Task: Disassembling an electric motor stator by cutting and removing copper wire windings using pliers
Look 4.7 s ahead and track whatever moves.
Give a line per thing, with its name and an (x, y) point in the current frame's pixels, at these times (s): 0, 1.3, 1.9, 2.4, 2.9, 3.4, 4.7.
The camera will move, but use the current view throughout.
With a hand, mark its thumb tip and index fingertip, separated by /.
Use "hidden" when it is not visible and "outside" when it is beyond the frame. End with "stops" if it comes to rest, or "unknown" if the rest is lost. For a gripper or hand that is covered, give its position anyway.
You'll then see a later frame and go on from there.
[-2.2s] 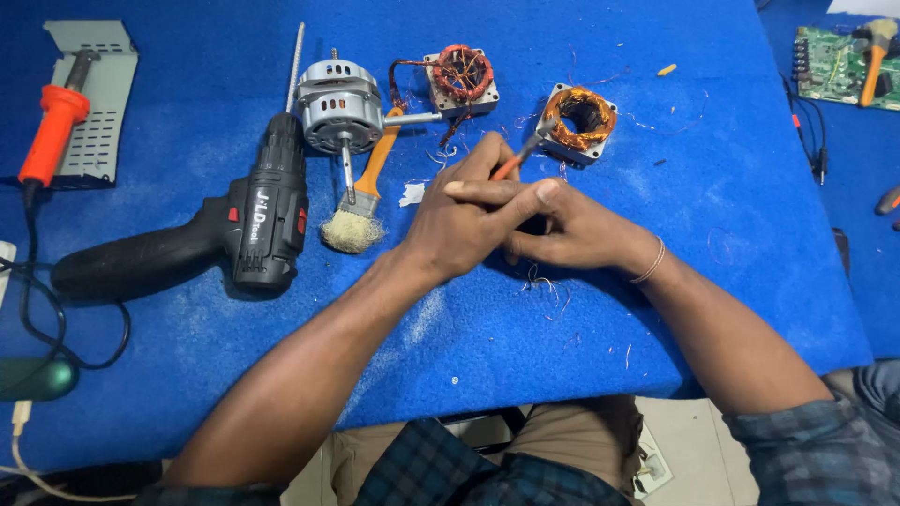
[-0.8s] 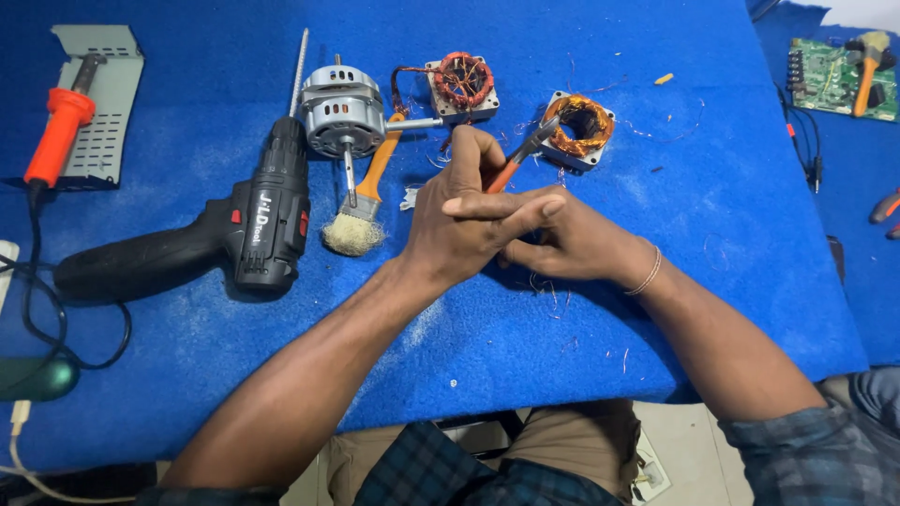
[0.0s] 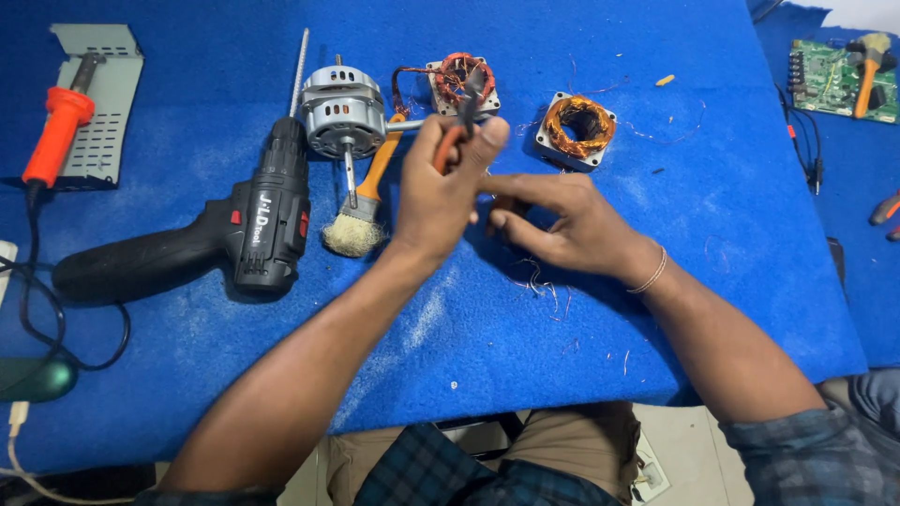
orange-handled cutting pliers: (458, 129) (452, 122) (455, 122) (457, 124) (465, 130) (453, 114) (483, 108)
stator with golden-orange windings: (577, 131) (577, 131) (577, 131) (574, 133) (573, 134) (561, 152) (541, 135)
left hand: (495, 126)/(476, 139) (500, 139)/(480, 132) (505, 147)/(484, 142) (498, 144)/(480, 146) (505, 154)/(489, 157) (476, 123)/(454, 126) (482, 109)/(465, 101)
right hand: (494, 214)/(472, 191) (507, 189)/(487, 174) (526, 185)/(499, 190) (584, 108)/(579, 91) (587, 124)/(575, 92) (573, 140)/(550, 121) (634, 87)/(624, 71)

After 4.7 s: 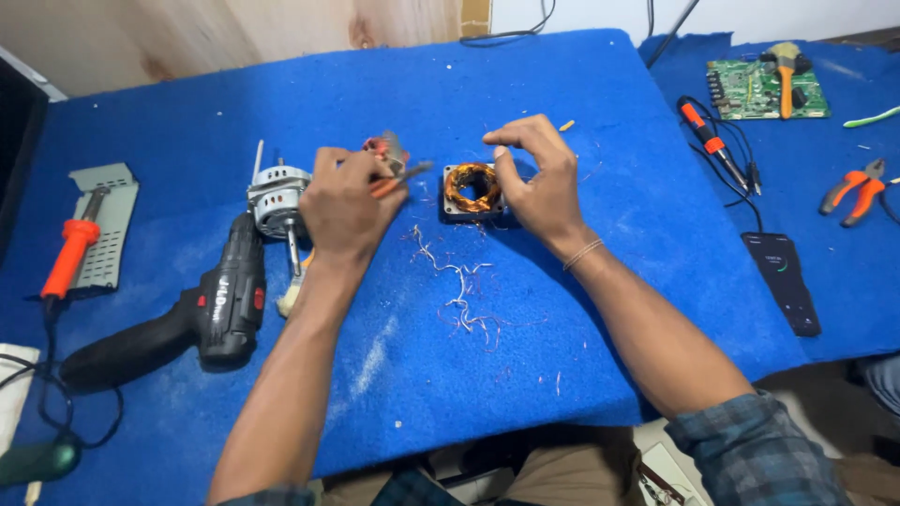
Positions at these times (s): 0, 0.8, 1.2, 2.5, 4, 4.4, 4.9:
orange-handled cutting pliers: (397, 180) (377, 174) (380, 171) (449, 212) (470, 226) (471, 240) (470, 236)
stator with red copper windings: (382, 155) (445, 199) (445, 199) (501, 171) (490, 187) (486, 201) (481, 197)
left hand: (398, 180)/(378, 178) (420, 176)/(410, 184) (420, 180)/(410, 180) (460, 201)/(477, 224) (495, 228)/(481, 253) (486, 246)/(468, 256) (482, 244)/(465, 242)
right hand: (502, 147)/(485, 138) (447, 189)/(441, 155) (442, 187)/(443, 155) (518, 137)/(483, 131) (497, 148)/(469, 149) (482, 166)/(452, 182) (478, 163)/(446, 178)

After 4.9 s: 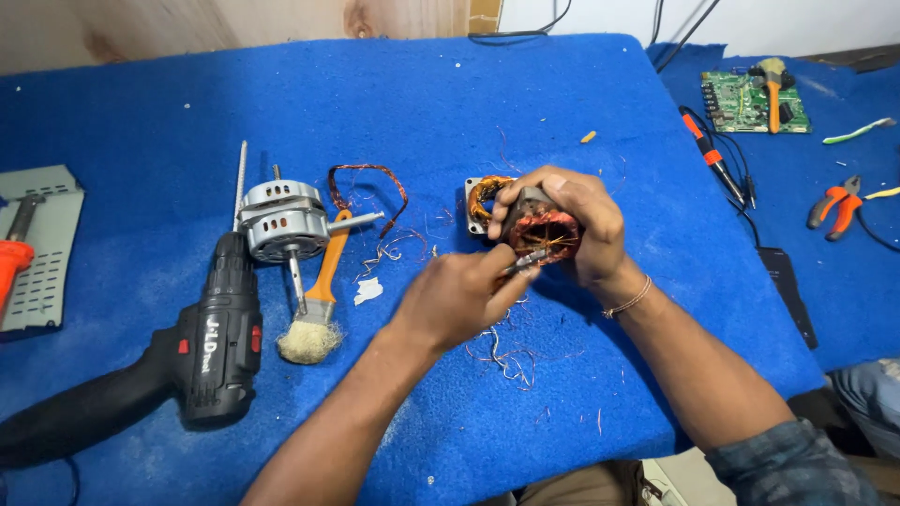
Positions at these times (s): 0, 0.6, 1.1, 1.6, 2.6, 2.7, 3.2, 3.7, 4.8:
stator with red copper windings: (541, 229) (563, 202) stops
left hand: (528, 277)/(506, 273) (536, 269)/(561, 276) (528, 260)/(554, 253) (527, 262)/(552, 251) (524, 257)/(547, 251) stops
right hand: (545, 191)/(496, 205) (582, 158)/(538, 167) (579, 160)/(537, 167) (578, 159)/(537, 164) (567, 168)/(526, 168) (568, 167)/(527, 166) (575, 156)/(534, 163) stops

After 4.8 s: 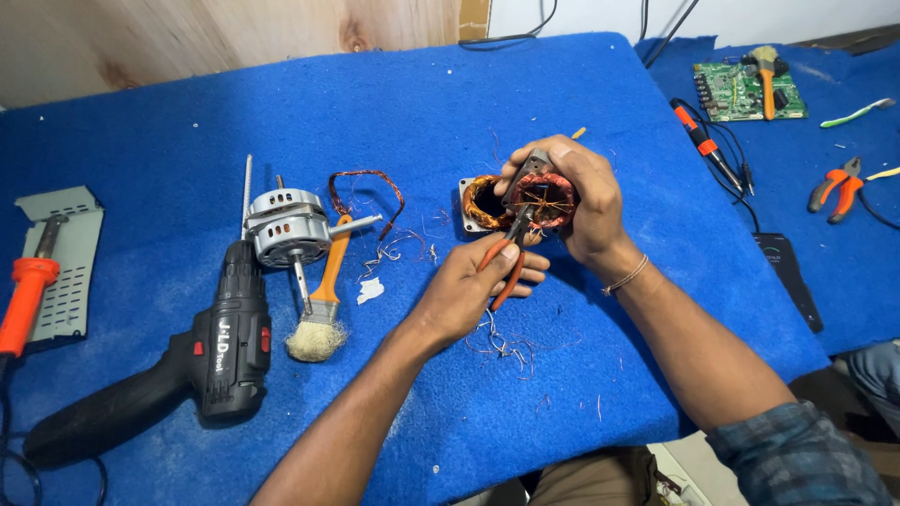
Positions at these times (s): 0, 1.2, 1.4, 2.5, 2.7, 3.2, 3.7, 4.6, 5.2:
right hand: (553, 153)/(516, 160) (539, 164)/(502, 167) (539, 163)/(502, 166) (536, 163)/(500, 168) stops

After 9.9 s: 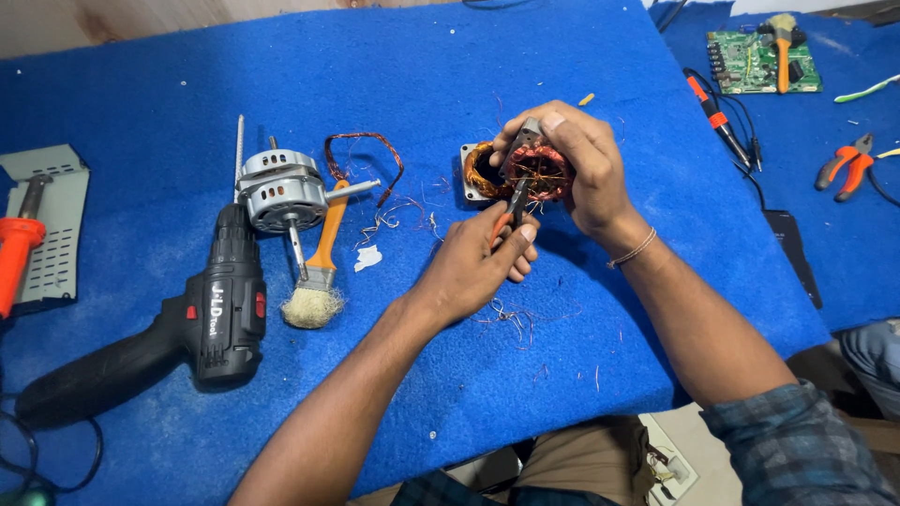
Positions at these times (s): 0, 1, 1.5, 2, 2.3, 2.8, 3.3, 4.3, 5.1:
orange-handled cutting pliers: (513, 214) (510, 213) (511, 214) (518, 211) (518, 217) (484, 198) (503, 216) (489, 192) (506, 219)
stator with red copper windings: (536, 166) (532, 169) (531, 169) (546, 160) (548, 163) (539, 172) (527, 180) (556, 153) (533, 175)
left hand: (534, 228)/(538, 231) (532, 231)/(536, 231) (531, 231)/(530, 240) (531, 226)/(539, 231) (534, 228)/(544, 231) (522, 211)/(515, 208) (528, 222)/(527, 211) (503, 184)/(524, 190) (521, 207)/(518, 242)
right hand: (544, 120)/(506, 130) (536, 125)/(500, 134) (539, 126)/(502, 137) (555, 112)/(513, 125) (558, 111)/(511, 131) (548, 124)/(503, 133) (522, 145)/(483, 148) (581, 104)/(535, 112) (536, 134)/(502, 136)

